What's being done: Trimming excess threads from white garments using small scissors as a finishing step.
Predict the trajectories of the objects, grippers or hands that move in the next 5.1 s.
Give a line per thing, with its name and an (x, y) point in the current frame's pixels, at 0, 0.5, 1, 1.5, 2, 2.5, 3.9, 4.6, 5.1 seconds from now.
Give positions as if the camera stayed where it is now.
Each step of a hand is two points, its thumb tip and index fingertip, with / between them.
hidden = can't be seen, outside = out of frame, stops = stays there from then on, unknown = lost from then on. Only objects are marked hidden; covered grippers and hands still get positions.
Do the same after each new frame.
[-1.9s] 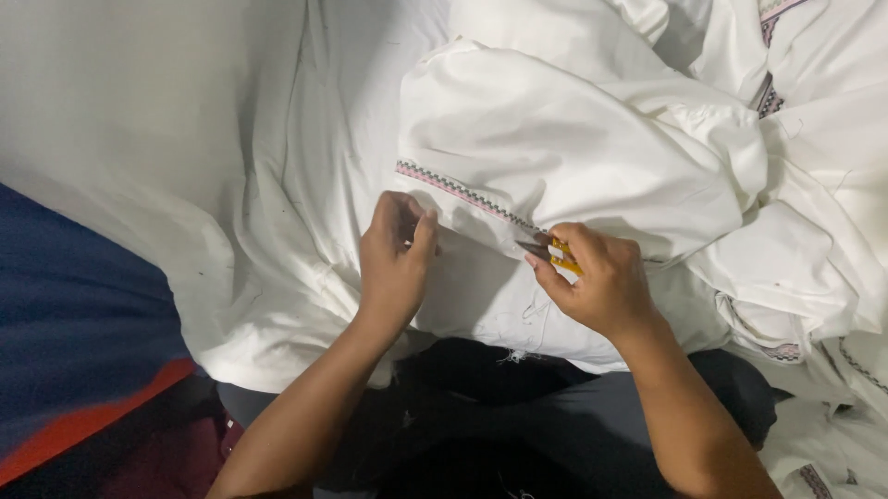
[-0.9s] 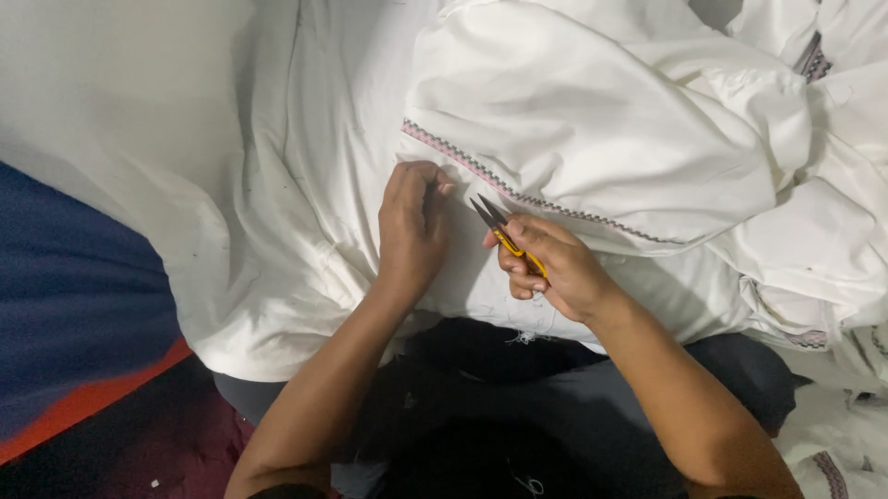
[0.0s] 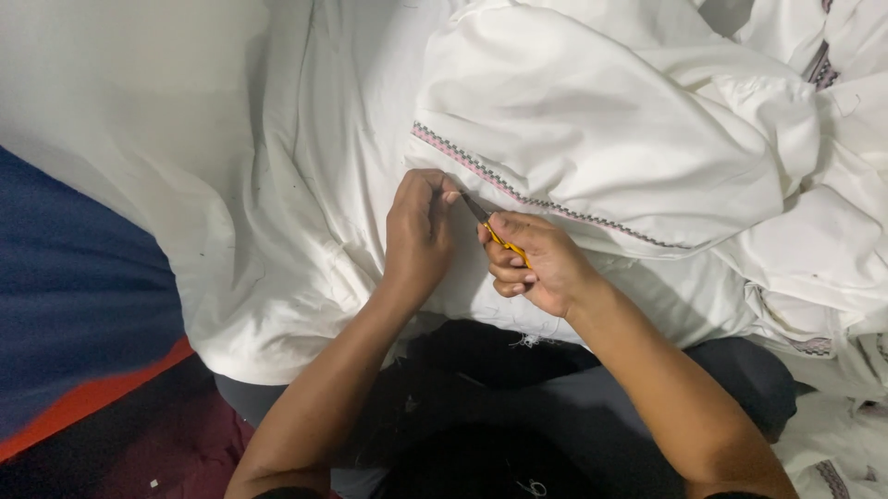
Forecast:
yellow-handled thread snips: (494, 231) (509, 221) (509, 225) (505, 226) (493, 230) (503, 228) (685, 166) (593, 233) (539, 224)
white garment with patterned trim: (599, 128) (597, 128) (600, 126) (602, 127) (600, 128) (602, 126) (651, 118) (649, 127) (649, 128)
left hand: (449, 187)/(452, 196) (447, 197)/(440, 180) (443, 174)/(441, 180) (451, 179)/(448, 183) (444, 197)/(446, 203) (414, 206)/(428, 214) (544, 204)/(537, 180) (511, 163)/(517, 159) (491, 161)/(497, 166)
right hand: (497, 215)/(483, 234) (517, 205)/(497, 229) (520, 207)/(497, 232) (515, 207)/(492, 230) (499, 212)/(482, 237) (477, 224)/(505, 188) (654, 179)/(660, 185) (588, 236)/(574, 227) (559, 217)/(518, 234)

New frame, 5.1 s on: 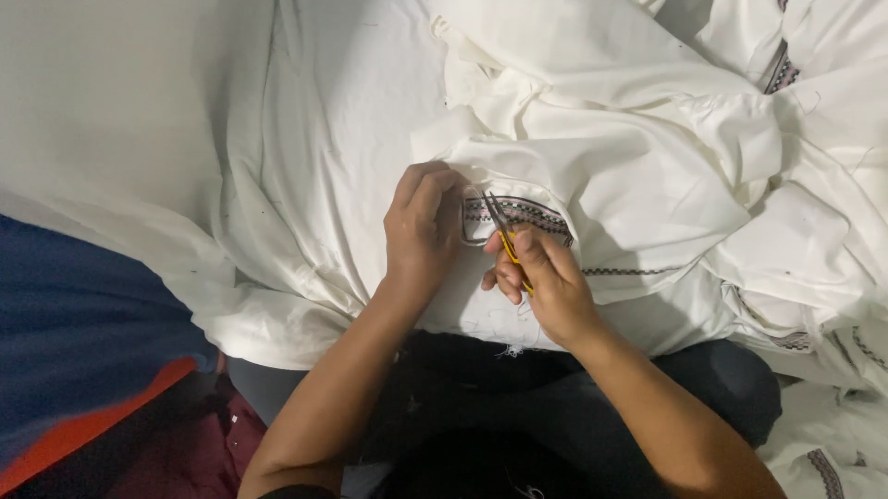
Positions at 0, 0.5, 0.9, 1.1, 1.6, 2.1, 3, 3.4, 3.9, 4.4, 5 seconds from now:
yellow-handled thread snips: (506, 238) (505, 243) (492, 247) (482, 248) (476, 246) (478, 244) (480, 243) (480, 243) (479, 261) (591, 254) (566, 292)
left hand: (454, 179)/(460, 183) (445, 182)/(456, 190) (439, 194)/(449, 197) (429, 200)/(440, 205) (420, 201)/(421, 209) (427, 203)/(426, 213) (423, 206)/(425, 215) (427, 208)/(426, 216) (417, 200)/(421, 208) (475, 233)/(475, 245) (503, 247)/(501, 259)
right hand: (524, 231)/(486, 249) (516, 222)/(483, 254) (503, 226)/(473, 250) (494, 231)/(463, 259) (489, 228)/(454, 259) (490, 225)/(461, 255) (490, 224)/(464, 257) (488, 225)/(467, 258) (488, 239)/(460, 279) (586, 271)/(598, 236) (565, 309)/(572, 289)

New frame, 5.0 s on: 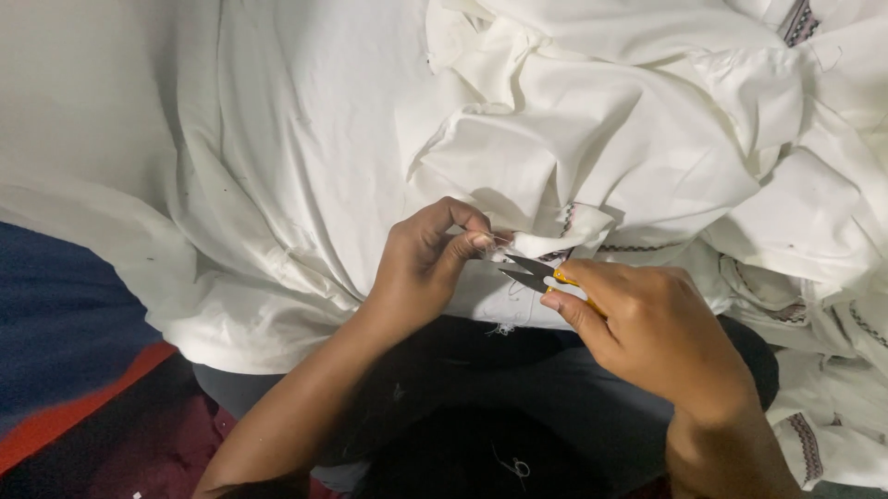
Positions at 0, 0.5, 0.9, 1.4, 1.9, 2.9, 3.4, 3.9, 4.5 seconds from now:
yellow-handled thread snips: (555, 279) (548, 277) (564, 276) (550, 268) (554, 268) (557, 219) (556, 224) (551, 232) (549, 227)
left hand: (486, 231)/(484, 244) (494, 236)/(490, 243) (492, 233)/(488, 243) (488, 237)/(491, 246) (479, 234)/(482, 243) (482, 266)/(465, 189) (470, 213)/(470, 210) (465, 210)/(473, 218) (488, 222)/(472, 224)
right hand: (554, 297)/(562, 275) (549, 292)/(561, 294) (562, 293)/(568, 284) (546, 286)/(562, 287) (548, 282)/(564, 286) (556, 235)/(555, 240) (557, 242)/(562, 240) (549, 250)/(556, 232) (535, 243)/(553, 219)

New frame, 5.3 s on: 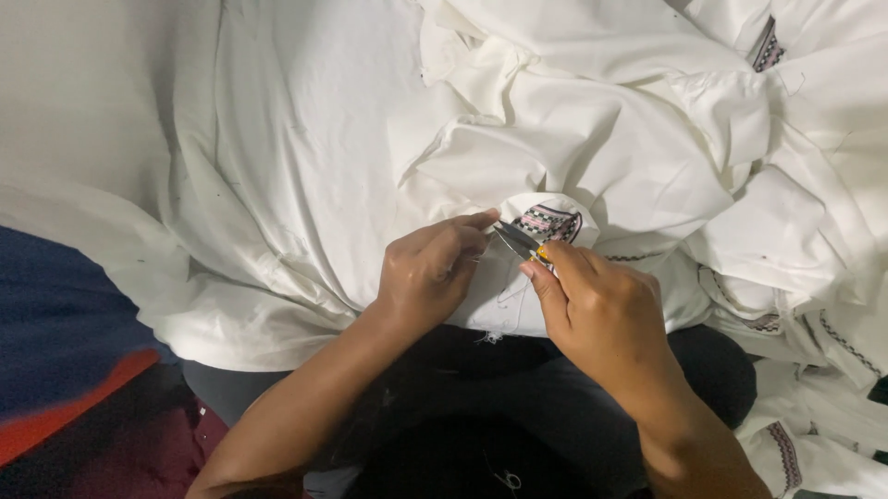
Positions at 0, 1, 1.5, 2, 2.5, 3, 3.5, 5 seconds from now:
yellow-handled thread snips: (536, 252) (530, 231) (522, 239) (511, 241) stops
white garment with patterned trim: (586, 119) (584, 119) (582, 120) (576, 123) (570, 123) (568, 123) (565, 125) (560, 125)
left hand: (485, 234)/(484, 249) (356, 186)/(357, 178) (461, 208)/(458, 201) (471, 219)/(475, 210) (470, 225)/(476, 217) (467, 226)/(475, 215) (465, 222)/(472, 209) (465, 217)/(468, 200)
right hand: (525, 265)/(546, 247) (524, 249)/(539, 230) (511, 255)/(534, 231) (500, 255)/(526, 229) (493, 259)/(521, 232) stops

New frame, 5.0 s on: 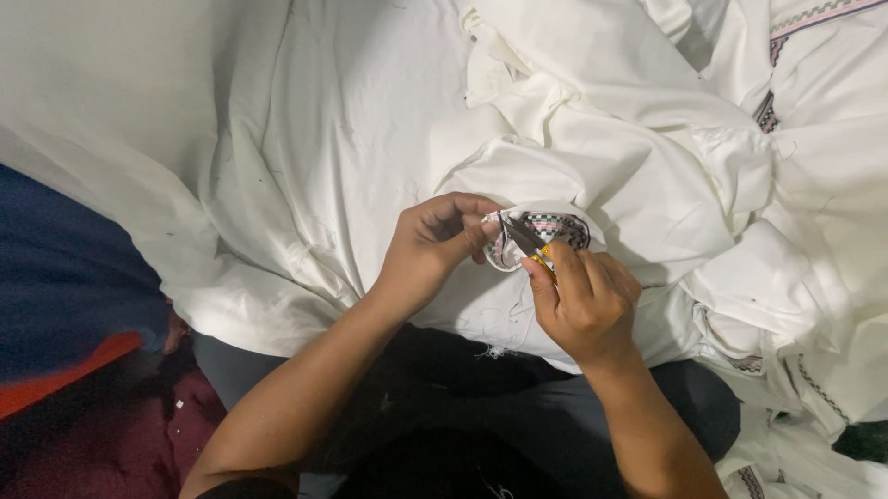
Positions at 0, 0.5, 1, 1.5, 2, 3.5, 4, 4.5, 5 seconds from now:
yellow-handled thread snips: (538, 251) (536, 249) (540, 248) (527, 254) (530, 254) (521, 254) (577, 252) (555, 254) (547, 261)
left hand: (503, 225)/(505, 211) (512, 231)/(510, 217) (492, 212)/(494, 205) (489, 214)/(493, 217) (485, 215)/(490, 220) (485, 207)/(488, 209) (484, 208)/(488, 203) (501, 219)/(510, 216) (495, 212)/(512, 213)
right hand: (526, 263)/(552, 243) (523, 258)/(547, 243) (526, 262)/(549, 249) (516, 262)/(540, 247) (518, 263)/(541, 245) (514, 263)/(532, 249) (572, 266)/(575, 252) (534, 243)/(532, 246) (536, 255)/(540, 246)

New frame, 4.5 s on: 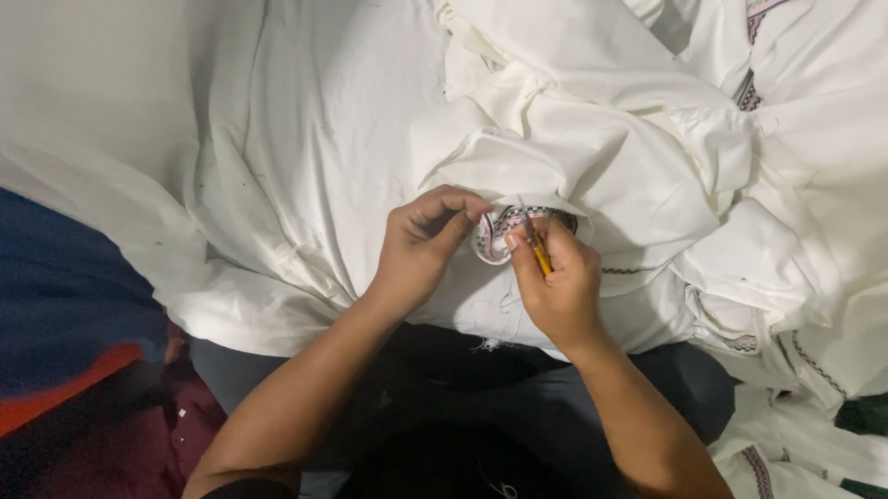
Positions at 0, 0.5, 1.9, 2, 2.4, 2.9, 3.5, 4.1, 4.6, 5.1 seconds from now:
yellow-handled thread snips: (537, 244) (530, 251) (533, 231) (524, 232) (507, 229) (498, 223) (516, 226) (517, 229) stops
left hand: (481, 212)/(490, 209) (475, 205)/(491, 205) (472, 200)/(469, 206) (469, 197)/(466, 203) (463, 192)/(465, 197) (463, 194)/(463, 202) (475, 216)/(475, 207) (463, 217)/(477, 199) (474, 208)/(486, 186) (473, 205)/(486, 187)
right hand: (516, 234)/(514, 237) (520, 246)/(522, 237) (528, 242)/(541, 200) (524, 237)/(530, 200) (512, 237)/(508, 202) (504, 226)/(504, 204) (525, 234)/(522, 211) stops

